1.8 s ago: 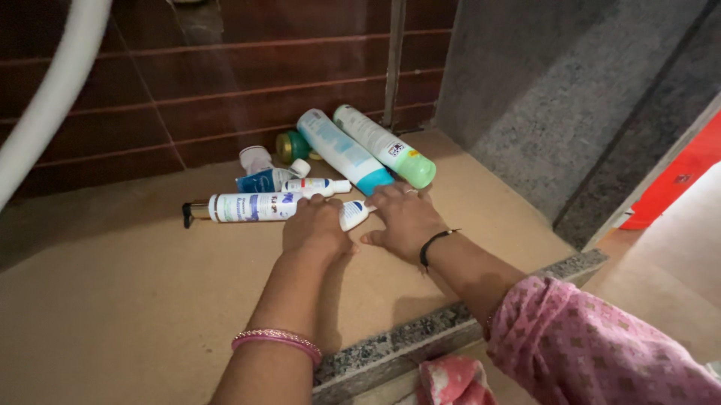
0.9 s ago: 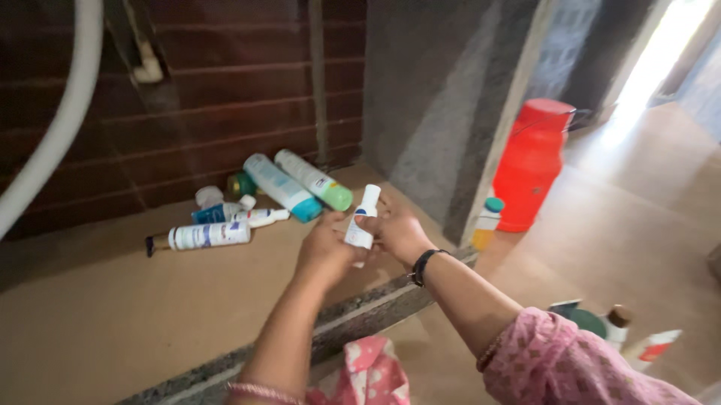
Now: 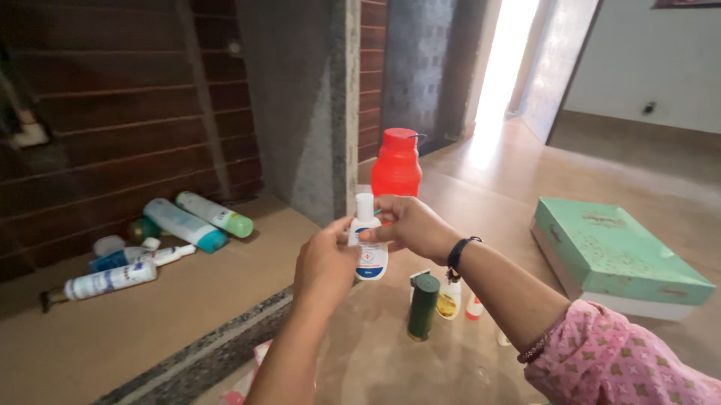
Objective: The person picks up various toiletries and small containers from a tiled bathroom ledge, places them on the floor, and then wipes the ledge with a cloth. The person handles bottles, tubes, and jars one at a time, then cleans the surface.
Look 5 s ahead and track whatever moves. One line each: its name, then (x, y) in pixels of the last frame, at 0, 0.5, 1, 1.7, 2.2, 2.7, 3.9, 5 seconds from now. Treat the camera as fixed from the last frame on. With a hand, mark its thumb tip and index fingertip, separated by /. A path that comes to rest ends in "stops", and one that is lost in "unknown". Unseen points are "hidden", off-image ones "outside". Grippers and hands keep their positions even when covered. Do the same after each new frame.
small white lotion bottle with blue label: (367, 240) (459, 252) (557, 264) (591, 328) (578, 333) (581, 328) (564, 321) (564, 321)
yellow-label lotion bottle with brown cap: (449, 297) (449, 297) (449, 297) (449, 297) (449, 297) (449, 297) (475, 311) (469, 308)
left hand: (355, 250)/(352, 218) (447, 236)/(437, 211) (546, 248)/(545, 240) (584, 311)/(583, 307) (565, 314)/(565, 313) (567, 308)/(567, 301) (475, 284)/(477, 287) (475, 277)/(471, 271)
right hand: (365, 236)/(358, 219) (443, 258)/(443, 238) (536, 263)/(539, 259) (578, 330)/(574, 313) (572, 332)/(565, 315) (569, 327)/(566, 309) (541, 296)/(543, 282) (535, 291)/(538, 277)

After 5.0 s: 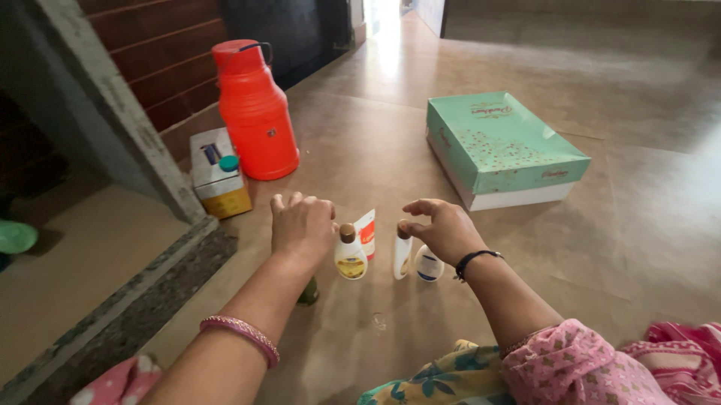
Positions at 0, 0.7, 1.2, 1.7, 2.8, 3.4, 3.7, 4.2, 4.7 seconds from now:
light green air freshener can: (9, 237) (9, 237) (9, 237) (9, 237) outside outside (8, 194) (127, 223) (331, 195)
left hand: (336, 225)/(332, 219) (240, 234)/(232, 230) outside/(3, 263) outside (33, 247)/outside outside (16, 219)/(31, 189) (112, 197)/(32, 119) (340, 151)/(297, 73)
right hand: (402, 226)/(408, 208) (276, 222)/(282, 197) (74, 258)/(61, 206) outside (11, 214)/(22, 219) outside outside (91, 165)/(108, 142) (314, 135)/(322, 110)

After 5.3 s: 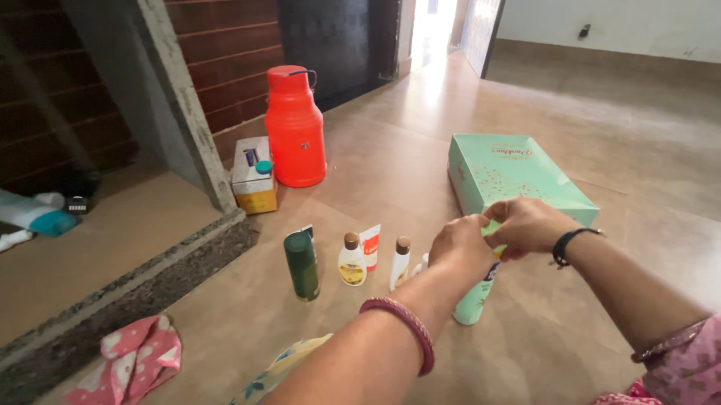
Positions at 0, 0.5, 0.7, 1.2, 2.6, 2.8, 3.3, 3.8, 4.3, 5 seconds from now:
small white lotion bottle with blue and red label: (11, 240) (11, 240) (11, 240) (11, 240) (11, 240) (11, 240) outside outside stops
left hand: (494, 249)/(484, 217) (491, 251)/(487, 221) (456, 232)/(461, 219) (309, 204)/(325, 171) outside outside outside outside outside outside
right hand: (482, 240)/(487, 224) (492, 246)/(491, 224) (485, 234)/(493, 214) (374, 188)/(376, 157) outside outside outside outside outside outside

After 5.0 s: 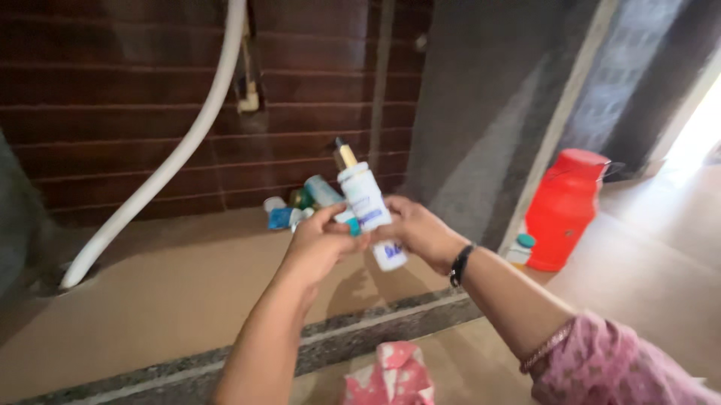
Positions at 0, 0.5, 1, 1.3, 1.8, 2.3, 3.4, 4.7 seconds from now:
white pump bottle with purple label: (370, 213) (532, 301) outside outside outside outside outside hidden
left hand: (364, 241)/(348, 207) (509, 212)/(495, 228) outside outside outside outside outside (435, 237)/(423, 204)
right hand: (370, 236)/(368, 210) (495, 335)/(490, 275) outside outside outside outside outside (474, 247)/(469, 201)

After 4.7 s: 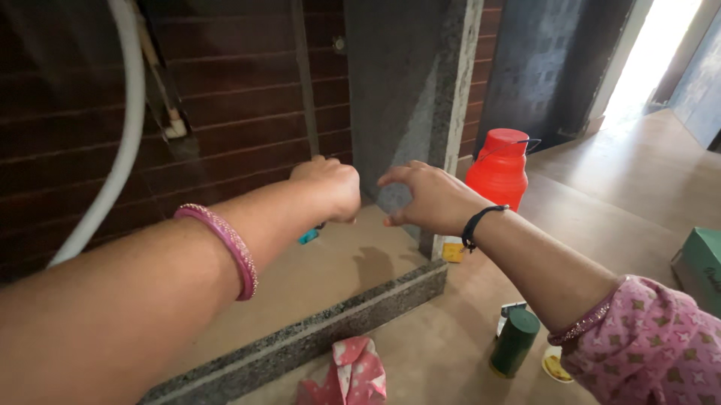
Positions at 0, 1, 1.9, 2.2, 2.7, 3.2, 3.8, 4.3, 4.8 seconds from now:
large white bottle with teal cap: (306, 235) (306, 235) (280, 200) (284, 208) (289, 211) (300, 205) (369, 223) (550, 264) outside
left hand: (354, 222)/(343, 192) (272, 259)/(263, 239) (305, 243)/(289, 216) (302, 245)/(293, 221) (298, 234)/(292, 228) (307, 226)/(313, 235) (396, 255)/(397, 265) (583, 273)/(570, 209) outside
right hand: (389, 226)/(384, 182) (292, 273)/(296, 243) (299, 221)/(319, 208) (301, 223)/(318, 216) (299, 229)/(301, 227) (322, 236)/(326, 225) (406, 244)/(402, 242) (591, 251)/(593, 216) outside

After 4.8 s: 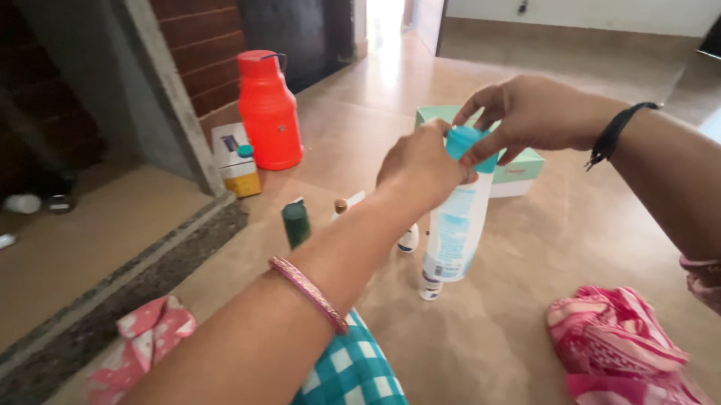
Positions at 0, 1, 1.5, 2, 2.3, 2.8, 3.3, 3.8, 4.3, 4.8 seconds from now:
large white bottle with teal cap: (460, 205) (488, 270) (483, 277) (483, 277) hidden hidden hidden hidden hidden hidden
left hand: (473, 178)/(450, 141) (494, 260)/(489, 214) (452, 237)/(447, 193) (256, 201)/(240, 146) (95, 230)/(68, 175) outside outside outside outside outside
right hand: (464, 165)/(459, 127) (499, 249)/(499, 223) (479, 227)/(478, 203) (295, 207)/(281, 164) (153, 235)/(132, 187) outside outside outside outside outside

